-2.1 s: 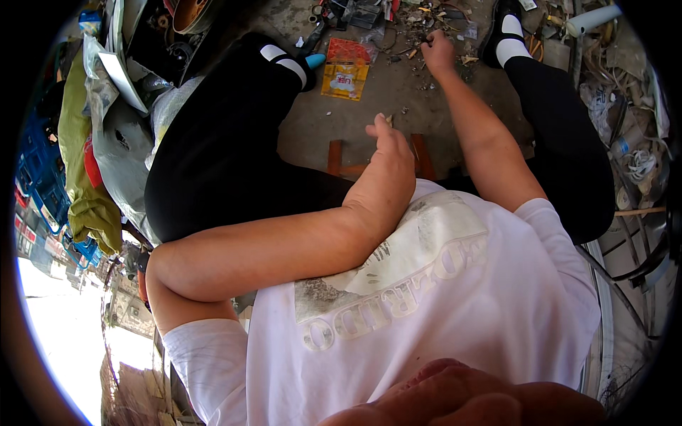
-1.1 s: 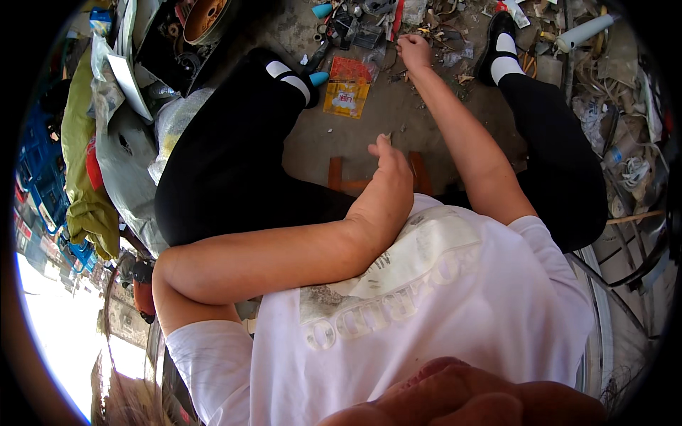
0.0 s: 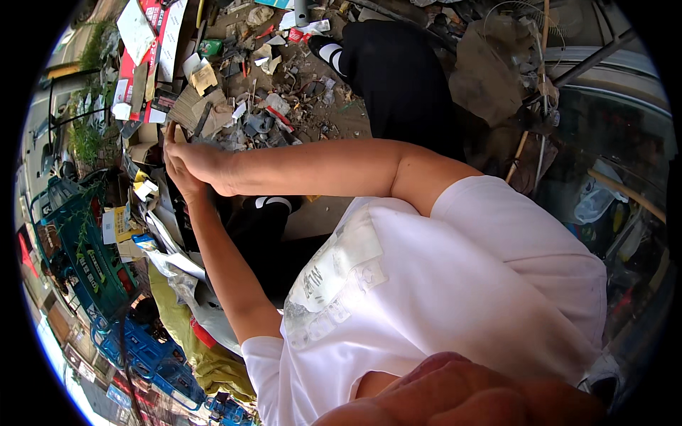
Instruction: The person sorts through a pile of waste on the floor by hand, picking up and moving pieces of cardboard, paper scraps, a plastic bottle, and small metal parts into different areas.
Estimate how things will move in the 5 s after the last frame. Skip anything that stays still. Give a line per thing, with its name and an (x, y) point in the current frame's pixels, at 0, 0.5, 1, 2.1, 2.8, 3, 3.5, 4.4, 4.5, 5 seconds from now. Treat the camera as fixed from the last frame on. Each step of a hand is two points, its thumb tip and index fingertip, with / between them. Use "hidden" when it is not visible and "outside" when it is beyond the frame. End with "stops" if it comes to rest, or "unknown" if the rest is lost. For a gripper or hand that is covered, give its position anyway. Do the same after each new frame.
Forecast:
left hand: (196, 149)/(181, 141) (93, 149)/(119, 99) (116, 192)/(109, 144) (141, 161)/(164, 139) (163, 106)/(195, 90) (174, 128)/(204, 109) (152, 210)/(169, 199) (137, 217)/(148, 204) (136, 203)/(143, 191) (137, 177)/(148, 161)
right hand: (171, 147)/(167, 155) (155, 123)/(161, 93) (145, 232)/(123, 188) (435, 161)/(449, 160) (406, 156)/(405, 157) (430, 162)/(429, 157) (424, 138)/(422, 134) (429, 51)/(424, 50) (418, 12)/(411, 10) outside

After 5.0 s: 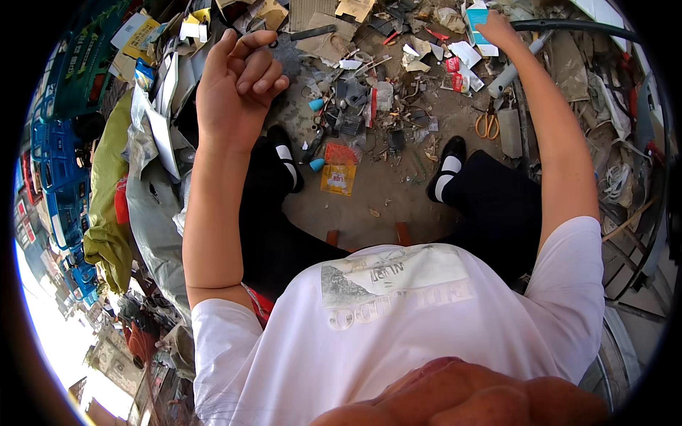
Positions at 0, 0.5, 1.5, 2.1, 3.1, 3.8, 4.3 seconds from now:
flattened teal and white carton: (478, 27) (477, 15) (375, 106) (375, 93) (379, 216) (399, 165) (413, 127)
left hand: (230, 36)/(269, 38) (188, 74)/(227, 68) (340, 102)/(336, 83) (366, 72)/(362, 83) (314, 128)/(317, 116) (291, 122)/(295, 110) (315, 124)/(313, 104)
right hand: (481, 25)/(490, 16) (474, 25)/(494, 10) (395, 101)/(390, 85) (362, 81)/(358, 67) (390, 212)/(385, 210) (408, 108)/(408, 102) (428, 125)/(425, 118)

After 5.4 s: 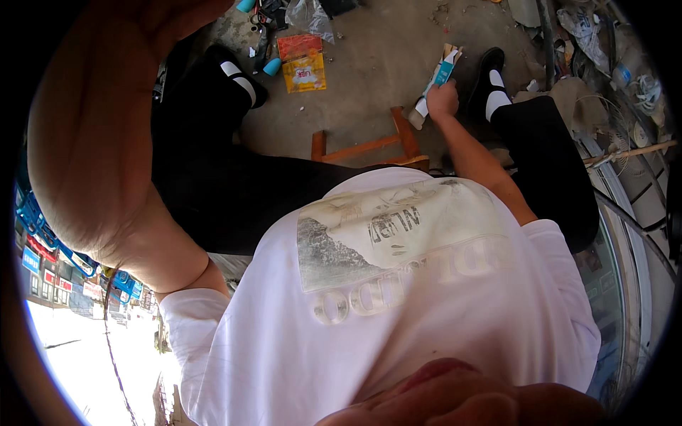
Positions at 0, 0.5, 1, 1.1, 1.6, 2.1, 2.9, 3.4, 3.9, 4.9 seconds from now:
flattened teal and white carton: (440, 77) (429, 128) outside (433, 13) outside (332, 103) outside outside outside (354, 99)
yellow and orange wrapper: (303, 64) (303, 64) (303, 64) (303, 64) (303, 64) (303, 64) outside hidden hidden hidden
left hand: (115, 33)/outside (93, 33)/outside (91, 26)/outside (96, 28)/outside (52, 89)/(109, 10) (54, 169)/(70, 103) (58, 187)/(71, 125) (61, 149)/(81, 94) (67, 142)/(88, 91) (64, 143)/(84, 88)
right hand: (437, 84)/(447, 84) (431, 114)/(433, 113) outside outside/(457, 1) outside (344, 96)/(339, 92) outside outside outside (378, 92)/(372, 89)

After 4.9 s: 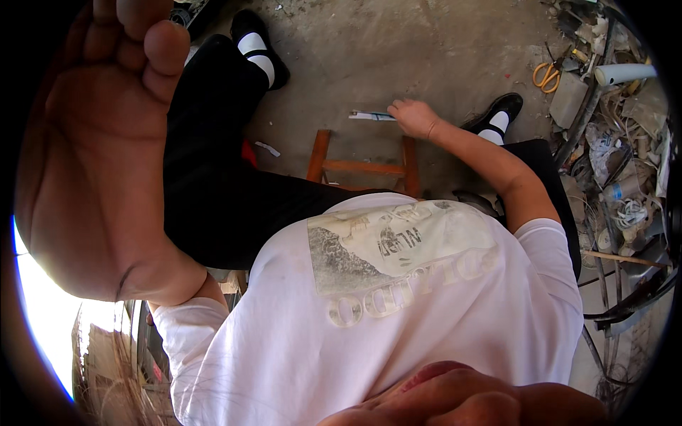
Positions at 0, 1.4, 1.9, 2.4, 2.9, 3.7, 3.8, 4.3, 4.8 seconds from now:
flattened teal and white carton: (375, 115) hidden (98, 174) (130, 204) (157, 226) (118, 223) (108, 216) hidden hidden

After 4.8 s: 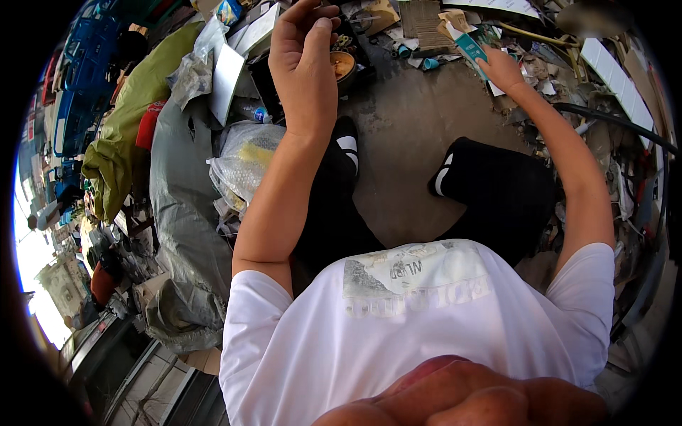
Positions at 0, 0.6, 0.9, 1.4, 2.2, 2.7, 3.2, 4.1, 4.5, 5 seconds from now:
flattened teal and white carton: (471, 50) (412, 70) (497, 78) (468, 76) (500, 91) (511, 123) (522, 154) (446, 269) (477, 236) (431, 265)
yellow and orange wrapper: (509, 82) (509, 82) (509, 82) (509, 82) (509, 82) (534, 114) (536, 138) stops
left hand: (319, 21)/(314, 0) (252, 24)/(253, 1) (226, 45)/(229, 14) (278, 16)/outside (336, 3)/outside (330, 7)/outside (336, 8)/outside (345, 1)/outside (455, 5)/outside (516, 25)/(509, 6)
right hand: (478, 57)/(481, 46) (413, 73)/(420, 73) (494, 84)/(498, 87) (477, 82)/(480, 79) (505, 102)/(506, 99) (508, 135)/(514, 131) (517, 170)/(522, 169) (453, 255)/(444, 258) (478, 236)/(472, 238) (430, 256)/(426, 257)

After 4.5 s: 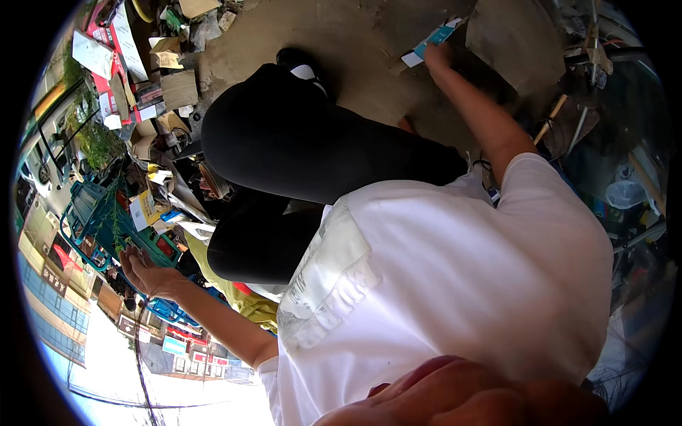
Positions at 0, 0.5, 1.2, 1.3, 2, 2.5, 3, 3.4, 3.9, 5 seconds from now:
flattened teal and white carton: (429, 45) (450, 107) (446, 76) (468, 105) (457, 87) (424, 25) outside (422, 83) (420, 76) (418, 24)
left hand: (131, 261)/(125, 252) (117, 254)/(109, 245) (115, 250)/(108, 236) (126, 266)/(117, 252) (136, 279)/(128, 271) (126, 229)/(120, 220) (138, 214)/(131, 207) (138, 214)/(132, 208) (136, 218)/(132, 211) (143, 219)/(140, 211)
right hand: (428, 45)/(431, 50) (436, 105)/(438, 107) (444, 80)/(446, 84) (458, 99)/(459, 102) (464, 58)/(469, 56) (423, 24)/(430, 23) outside (415, 63)/(423, 64) (413, 61)/(418, 59) (422, 10)/(430, 10)

